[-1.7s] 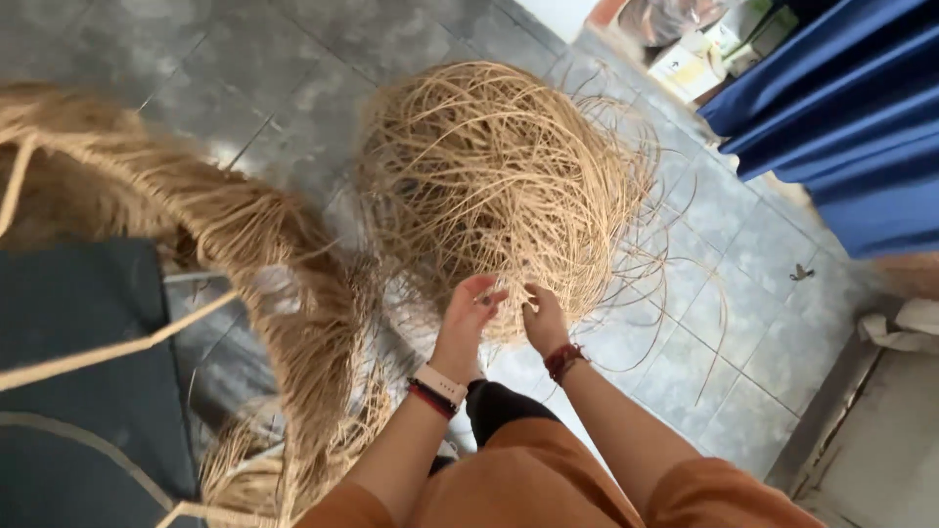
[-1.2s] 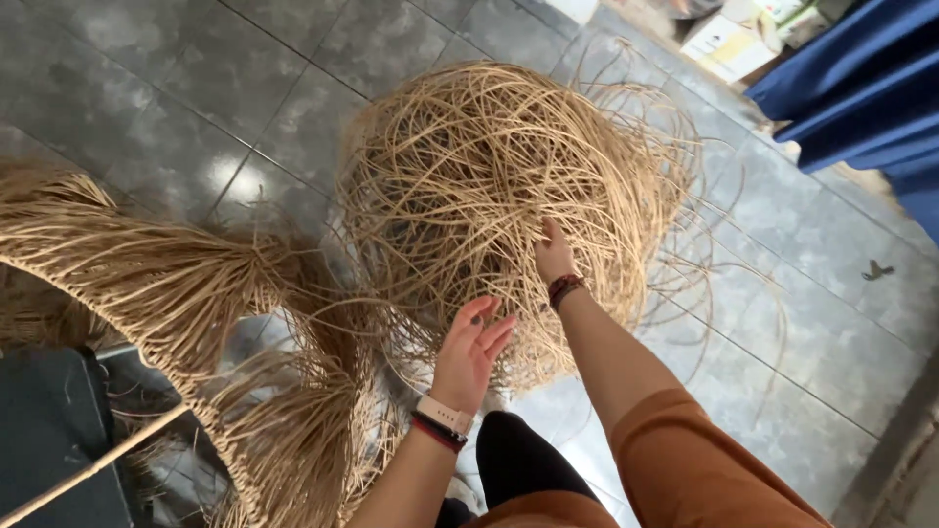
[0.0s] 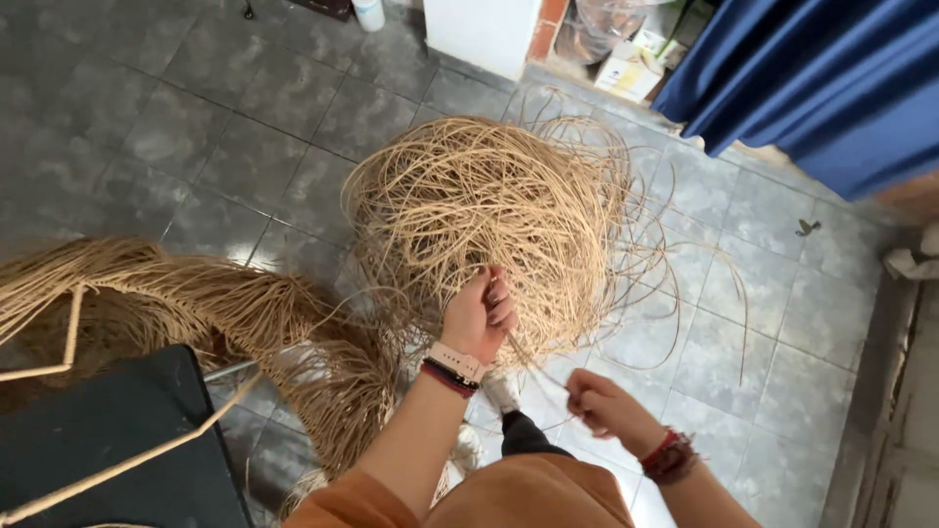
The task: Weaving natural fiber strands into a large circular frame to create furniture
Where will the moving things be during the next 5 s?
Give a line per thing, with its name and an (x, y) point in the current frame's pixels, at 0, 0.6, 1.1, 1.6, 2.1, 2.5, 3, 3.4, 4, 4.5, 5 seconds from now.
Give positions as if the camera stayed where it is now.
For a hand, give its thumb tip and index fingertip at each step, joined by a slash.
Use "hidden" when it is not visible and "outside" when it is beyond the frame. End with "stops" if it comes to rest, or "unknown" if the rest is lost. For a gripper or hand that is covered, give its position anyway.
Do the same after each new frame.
long tan fiber strand: (528, 359) (551, 452) (580, 467) (579, 490) (579, 486) (563, 491) outside (652, 511) outside outside outside
left hand: (486, 267)/(500, 276) (486, 354)/(502, 358) (555, 503)/(548, 493) (568, 517)/outside (579, 516)/(578, 522) (544, 423)/(576, 434) (630, 479)/(659, 473) outside/(647, 521) outside (661, 520)/(691, 517) (630, 496)/(669, 507)
right hand: (583, 411)/(580, 403) (573, 472)/(575, 487) (579, 420)/(551, 432) (616, 425)/(586, 404) (593, 499)/(565, 505) (609, 524)/outside outside (656, 498)/(626, 518) (661, 500)/(627, 488) outside outside

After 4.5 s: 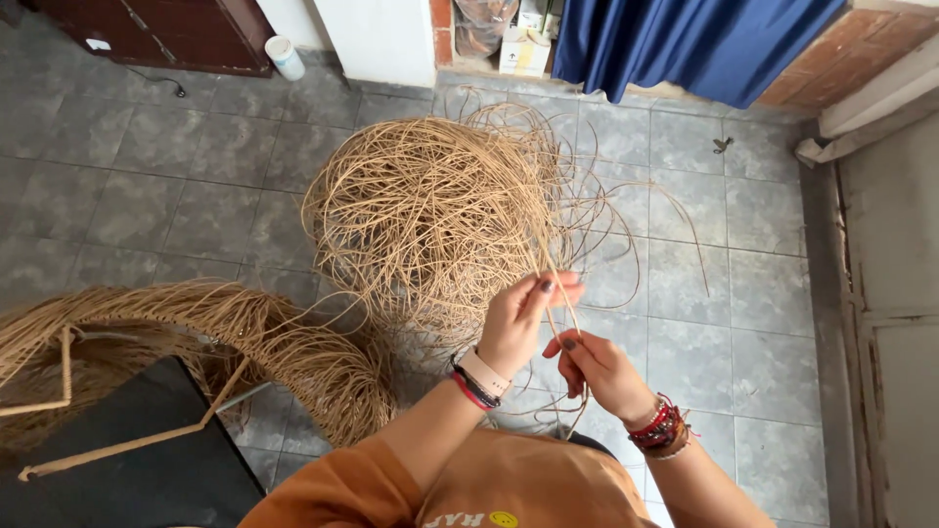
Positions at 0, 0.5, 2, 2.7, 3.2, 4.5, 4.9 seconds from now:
long tan fiber strand: (566, 311) (573, 318) (635, 254) (529, 386) outside outside outside
left hand: (548, 281)/(573, 276) (515, 263)/(547, 264) (535, 305)/(530, 311) (549, 492)/(538, 497) outside outside outside
right hand: (570, 342)/(550, 357) (617, 360)/(594, 359) (745, 240)/(734, 228) (552, 291)/(543, 287) (486, 488)/(474, 494) outside outside

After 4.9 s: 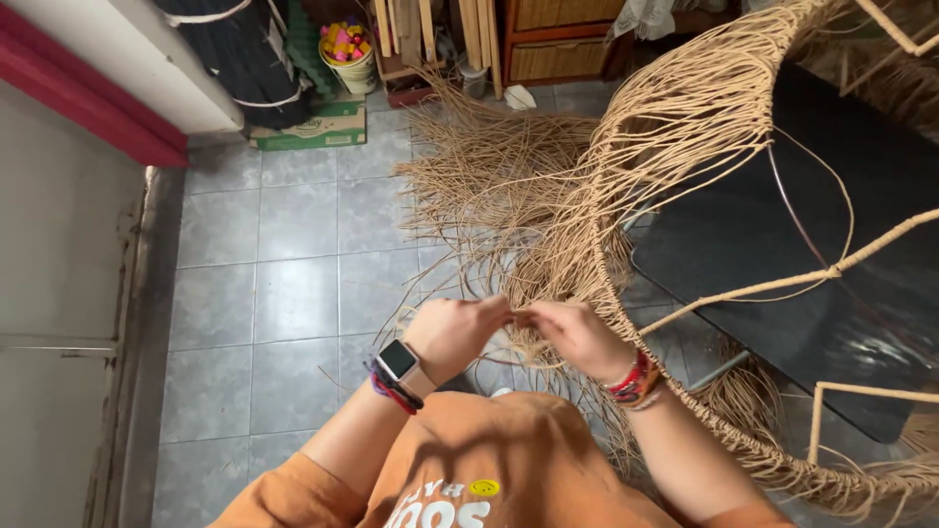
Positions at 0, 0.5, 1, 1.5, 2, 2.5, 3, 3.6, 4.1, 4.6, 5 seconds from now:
long tan fiber strand: (514, 312) (541, 328) (520, 301) (515, 298) (492, 266) (459, 299) (506, 299) (527, 293) (505, 289) (488, 271) (509, 302)
left hand: (499, 319)/(501, 314) (546, 348)/(546, 280) (506, 316)/(502, 315) (487, 315)/(491, 313) (362, 296)/(369, 294) (423, 316)/(436, 311) (508, 320)/(507, 298) (486, 316)/(488, 314) (442, 292)/(443, 292) (426, 280)/(427, 281) (385, 283)/(388, 282)
right hand: (531, 320)/(510, 324) (552, 331)/(539, 325) (535, 317)/(529, 299) (532, 302)/(520, 304) (633, 268)/(627, 280) (479, 306)/(473, 308) (519, 306)/(510, 292) (551, 279)/(546, 285) (567, 286)/(553, 282) (548, 310)/(539, 311) (634, 292)/(635, 311)

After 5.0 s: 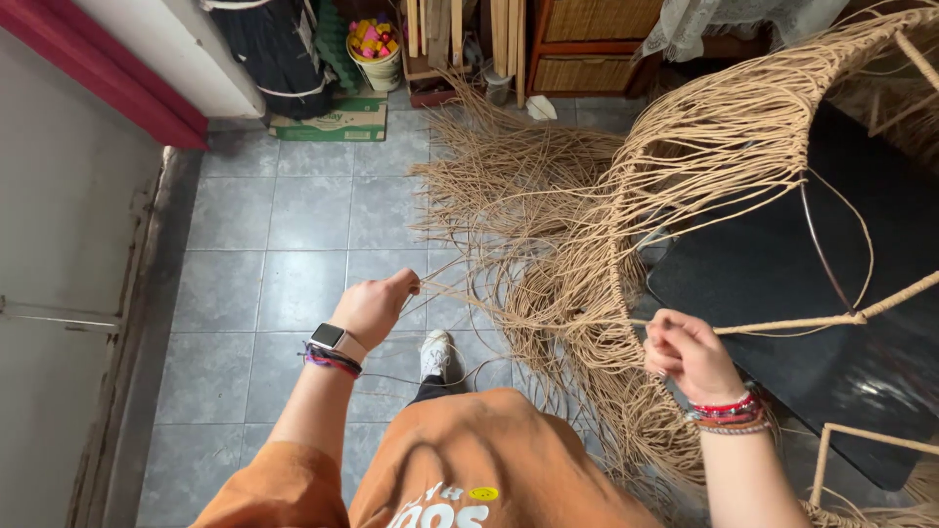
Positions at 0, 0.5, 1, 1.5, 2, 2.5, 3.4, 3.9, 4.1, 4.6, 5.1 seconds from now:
long tan fiber strand: (528, 321) (538, 323) (560, 284) (658, 243) (787, 246) (817, 232) (807, 270) (812, 263) (796, 262) (785, 264) (780, 257)
left hand: (404, 291)/(407, 290) (430, 308)/(434, 298) (452, 236)/(455, 237) (616, 215)/(632, 180) (634, 184)/(616, 182) (775, 252)/(792, 260) (792, 262)/(805, 268) (789, 278)/(808, 263) (768, 278)/(748, 277) (759, 301)/(747, 309) (751, 295)/(757, 315)
right hand: (655, 323)/(654, 343) (661, 355)/(663, 362) (680, 351)/(672, 346) (684, 280)/(681, 265) (868, 301)/(859, 291) (844, 257)/(841, 265) (751, 292)/(750, 287) (789, 285)/(775, 282) (780, 279)/(780, 273) (786, 273)/(785, 267) (781, 270)/(782, 257)

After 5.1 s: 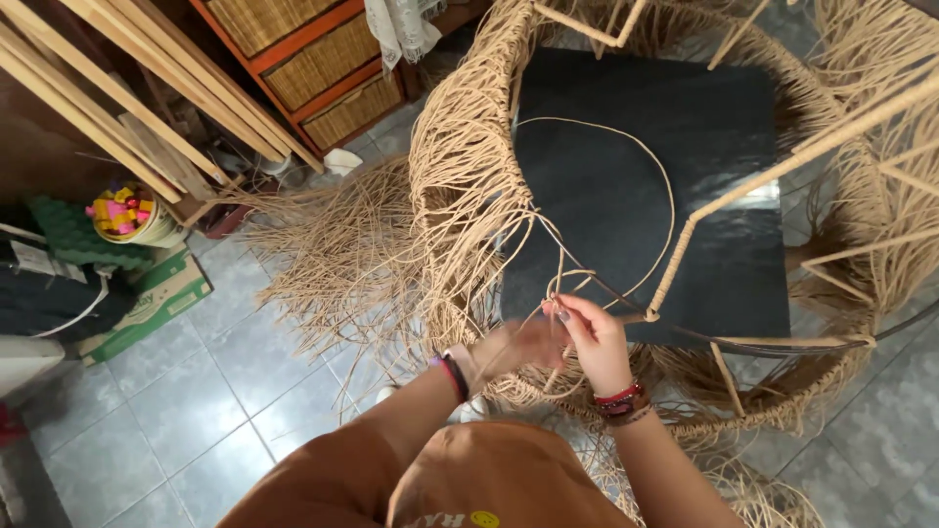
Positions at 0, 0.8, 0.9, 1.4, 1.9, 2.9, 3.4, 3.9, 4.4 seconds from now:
long tan fiber strand: (555, 290) (554, 290) (552, 291) (548, 288) (549, 285) (548, 283) (562, 273) (585, 256) (574, 266)
left hand: (555, 335)/(571, 352) (540, 361)/(553, 374) (548, 356)/(561, 353) (554, 324)/(565, 327) (541, 341)/(560, 347) (532, 344)/(540, 316) (547, 276)/(549, 287) (588, 186)/(589, 203) (526, 277)/(548, 263)
right hand: (557, 312)/(552, 296) (559, 306)/(550, 294) (556, 304)/(546, 293) (561, 307)/(551, 296) (554, 305)/(541, 295) (546, 304)/(536, 293) (559, 312)/(547, 297) (572, 335)/(558, 333) (532, 344)/(521, 349)

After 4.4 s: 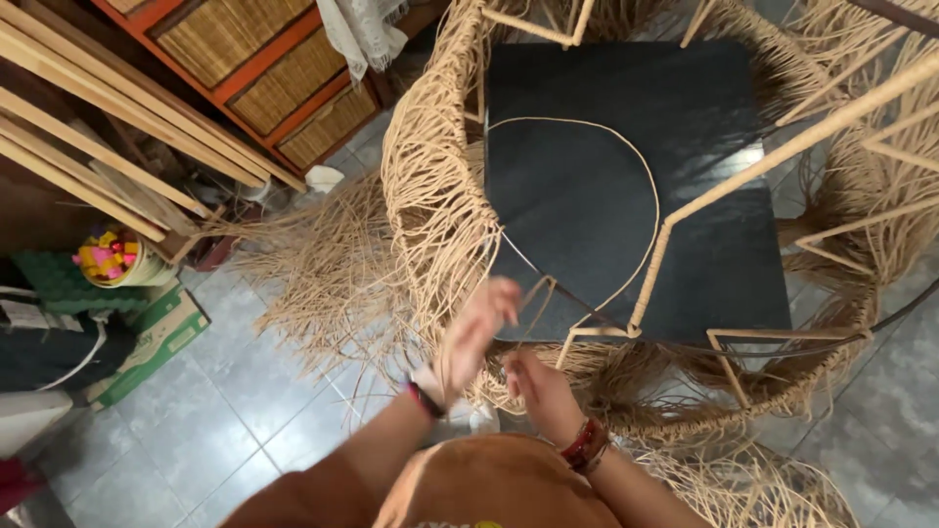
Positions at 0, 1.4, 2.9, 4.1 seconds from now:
left hand: (492, 311)/(517, 291) (507, 445)/(514, 446) outside outside
right hand: (516, 366)/(506, 371) (538, 456)/(565, 427) outside outside

